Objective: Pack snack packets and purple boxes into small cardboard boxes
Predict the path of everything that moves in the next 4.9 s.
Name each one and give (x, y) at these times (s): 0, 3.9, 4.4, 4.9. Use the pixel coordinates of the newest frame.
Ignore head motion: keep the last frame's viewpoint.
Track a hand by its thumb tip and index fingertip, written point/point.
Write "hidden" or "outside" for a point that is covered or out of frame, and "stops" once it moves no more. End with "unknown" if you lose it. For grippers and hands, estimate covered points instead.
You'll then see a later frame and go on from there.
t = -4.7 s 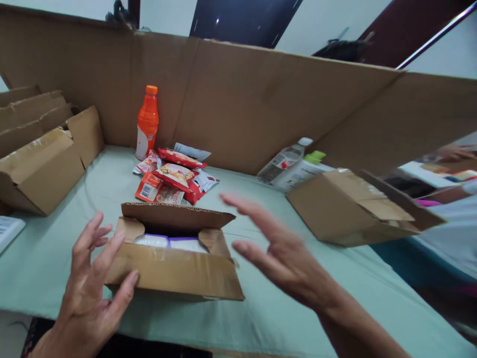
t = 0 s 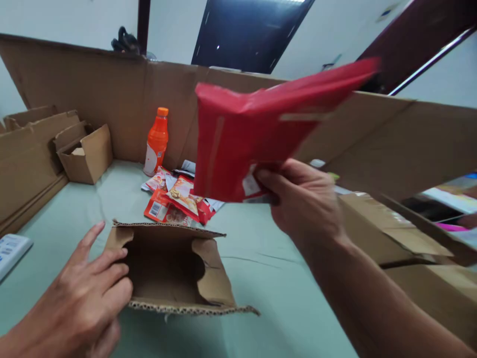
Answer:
small taped cardboard box: (171, 268) hidden hidden (184, 295)
red snack packet: (261, 134) (180, 304) stops
white snack packet: (189, 167) (189, 167) (217, 159) (204, 184)
right hand: (246, 174)/(245, 166) (214, 176)/(210, 168) (230, 169)/(225, 169) unknown

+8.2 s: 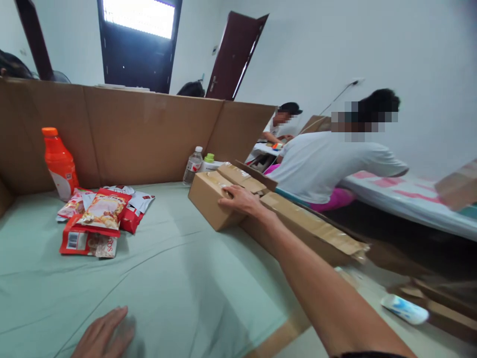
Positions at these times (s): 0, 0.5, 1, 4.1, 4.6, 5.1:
small taped cardboard box: (218, 199) (184, 223) stops
small cardboard box with clear tape: outside outside outside hidden hidden (105, 336)
red snack packet with food picture: (103, 210) (103, 210) (103, 210) (103, 210) (103, 210) (99, 224)
right hand: (218, 199)/(222, 191) (170, 256)/(168, 247) (132, 283)/(129, 267) (138, 215)/(141, 213) (123, 221)/(127, 217) (100, 215)/(103, 214)

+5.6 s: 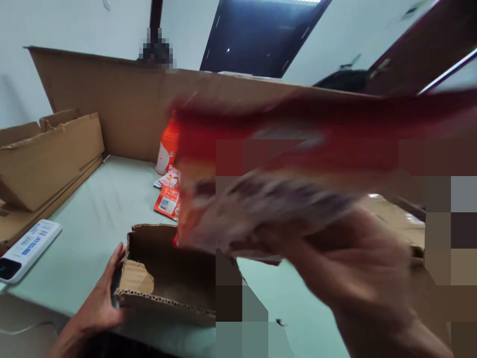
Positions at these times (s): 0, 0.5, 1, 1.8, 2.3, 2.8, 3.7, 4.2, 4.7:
small cardboard box with clear tape: (175, 273) (184, 279) (200, 287) (202, 257) (203, 269) (204, 287) (203, 252) (208, 251) (202, 290)
red snack packet with food picture: (276, 174) (159, 285) (163, 290) (190, 282) (190, 282) (190, 282) (190, 282) (190, 282) hidden
white snack packet: hidden (198, 184) (198, 184) (194, 181) (203, 168) (202, 196) (197, 275) stops
white snack packet: hidden hidden hidden hidden hidden (205, 185) (205, 178) (222, 157) (200, 257)
left hand: (135, 302)/(118, 244) (138, 300)/(117, 243) (147, 320)/(184, 282) (160, 290)/(166, 295) unknown
right hand: (263, 222)/(280, 222) (182, 293)/(184, 298) (173, 296)/(181, 298) (204, 188)/(198, 181) (205, 166)/(205, 165) unknown

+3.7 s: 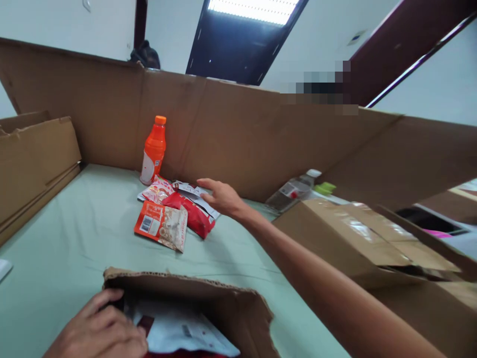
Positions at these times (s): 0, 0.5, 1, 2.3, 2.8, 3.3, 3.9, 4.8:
small cardboard box with clear tape: (190, 316) (198, 319) outside (179, 337) (181, 340) (233, 334) outside (462, 357)
white snack packet: (192, 193) (210, 169) (187, 325) (185, 324) hidden hidden hidden hidden
left hand: outside/(150, 351) outside/(150, 357) outside (119, 331)/(106, 288) (120, 329)/(139, 314) unknown
right hand: (204, 194)/(195, 185) (216, 179)/(208, 180) (229, 355)/outside (290, 337)/(268, 301) outside/(196, 330) outside/(245, 330) outside (403, 355)/(394, 324)

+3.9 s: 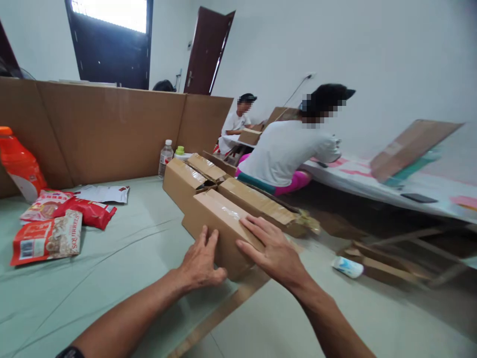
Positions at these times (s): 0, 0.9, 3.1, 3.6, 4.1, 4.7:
small cardboard box with torn flaps: outside outside hidden hidden (32, 312) (24, 309)
orange and beige snack packet: (48, 240) (48, 240) (59, 237) (51, 227) outside outside
left hand: (229, 269)/(222, 234) (119, 314)/(122, 293) unknown
right hand: (240, 239)/(238, 221) (196, 247)/(194, 232) (60, 243)/(70, 241) (46, 240)/(70, 220) outside outside

